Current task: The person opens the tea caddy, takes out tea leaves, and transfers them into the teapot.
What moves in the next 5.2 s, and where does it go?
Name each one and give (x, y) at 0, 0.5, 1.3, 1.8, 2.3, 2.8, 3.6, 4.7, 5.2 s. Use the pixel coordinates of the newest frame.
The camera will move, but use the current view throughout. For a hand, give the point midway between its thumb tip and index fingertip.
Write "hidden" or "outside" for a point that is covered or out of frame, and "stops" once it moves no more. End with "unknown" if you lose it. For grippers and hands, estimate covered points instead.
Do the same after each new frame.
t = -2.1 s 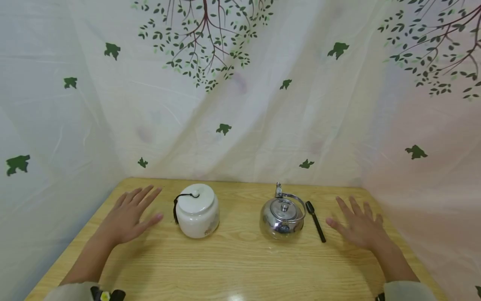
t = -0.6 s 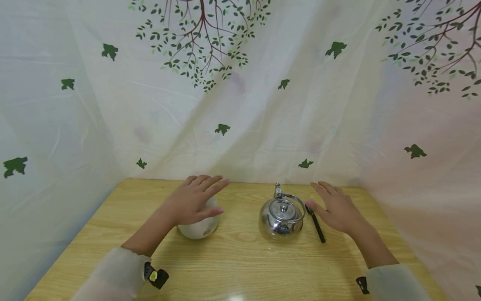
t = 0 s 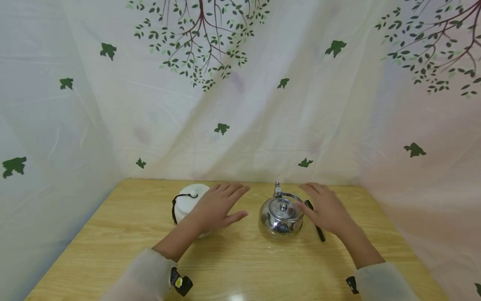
round steel teapot lid: (283, 207) (283, 207) (283, 207) (281, 207) (281, 208) (281, 207) (281, 205) (312, 181) (324, 195)
left hand: (249, 200) (260, 207) (267, 213) (271, 212) (274, 215) stops
right hand: (298, 194) (288, 199) (281, 203) (280, 206) (280, 207) (280, 207) (280, 203) (311, 180) (323, 193)

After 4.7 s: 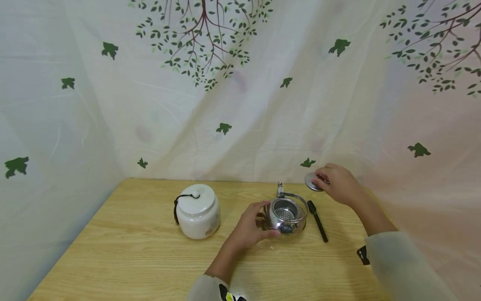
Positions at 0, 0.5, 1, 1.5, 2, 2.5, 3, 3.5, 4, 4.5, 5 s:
round steel teapot lid: (316, 181) (327, 195) (332, 207) stops
left hand: (276, 216) (275, 216) (276, 217) (275, 217) (275, 216) (275, 217) (274, 216) (269, 203) (258, 183) (235, 172) (209, 178)
right hand: (314, 180) (326, 193) (333, 205) (334, 205) (334, 205) (334, 205) (333, 199) (330, 192) (314, 183) (296, 182) (270, 187)

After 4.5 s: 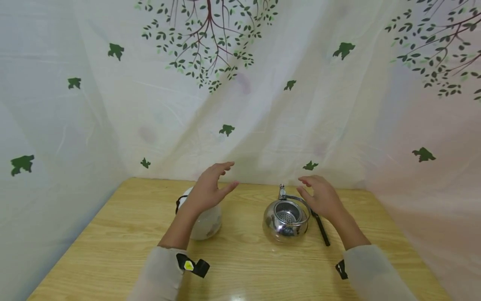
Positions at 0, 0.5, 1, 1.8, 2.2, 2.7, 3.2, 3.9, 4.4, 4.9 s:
white ceramic caddy lid with tassel: (188, 195) (188, 195) (188, 195) (199, 199) (198, 198) (198, 198) (199, 199) (200, 199) (199, 194) (193, 189)
left hand: (238, 173) (212, 179) (200, 188) (202, 194) (203, 196) (204, 196) (204, 196) (203, 197) (202, 191) (193, 187)
right hand: (298, 184) (272, 189) (252, 198) (225, 210) (216, 209) stops

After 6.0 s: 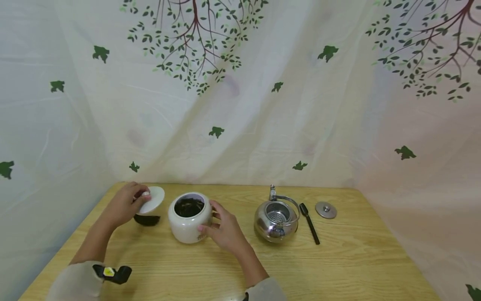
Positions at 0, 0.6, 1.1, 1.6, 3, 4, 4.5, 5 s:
left hand: (151, 195) (150, 196) (152, 199) (153, 201) (163, 192) (182, 207) stops
right hand: (204, 213) (205, 213) (204, 213) (204, 213) (204, 213) (203, 212) (207, 209) (225, 194)

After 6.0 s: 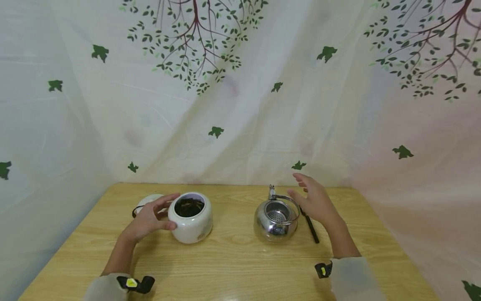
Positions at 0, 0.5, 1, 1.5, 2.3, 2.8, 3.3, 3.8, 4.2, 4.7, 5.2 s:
black tea scoop: (310, 223) (310, 223) (310, 223) (309, 223) (313, 216) (317, 208) (319, 191) (316, 174) (298, 166) (272, 163) (246, 163)
right hand: (290, 182) (302, 195) (306, 211) (307, 218) (312, 219) (319, 207) (323, 187) (320, 165) (302, 156) (276, 152) (250, 152)

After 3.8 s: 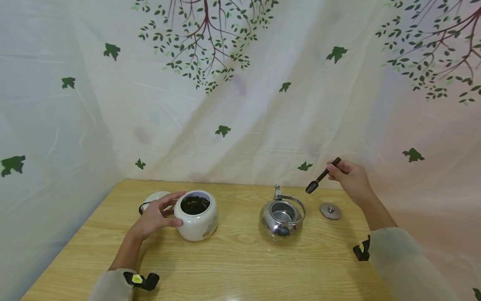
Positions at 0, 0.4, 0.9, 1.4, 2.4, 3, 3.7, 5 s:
black tea scoop: (323, 175) (306, 167) (279, 163) (253, 163) (210, 184) (205, 192) stops
right hand: (327, 167) (309, 157) (283, 152) (257, 152) (213, 175) (202, 187) (203, 192) (203, 192)

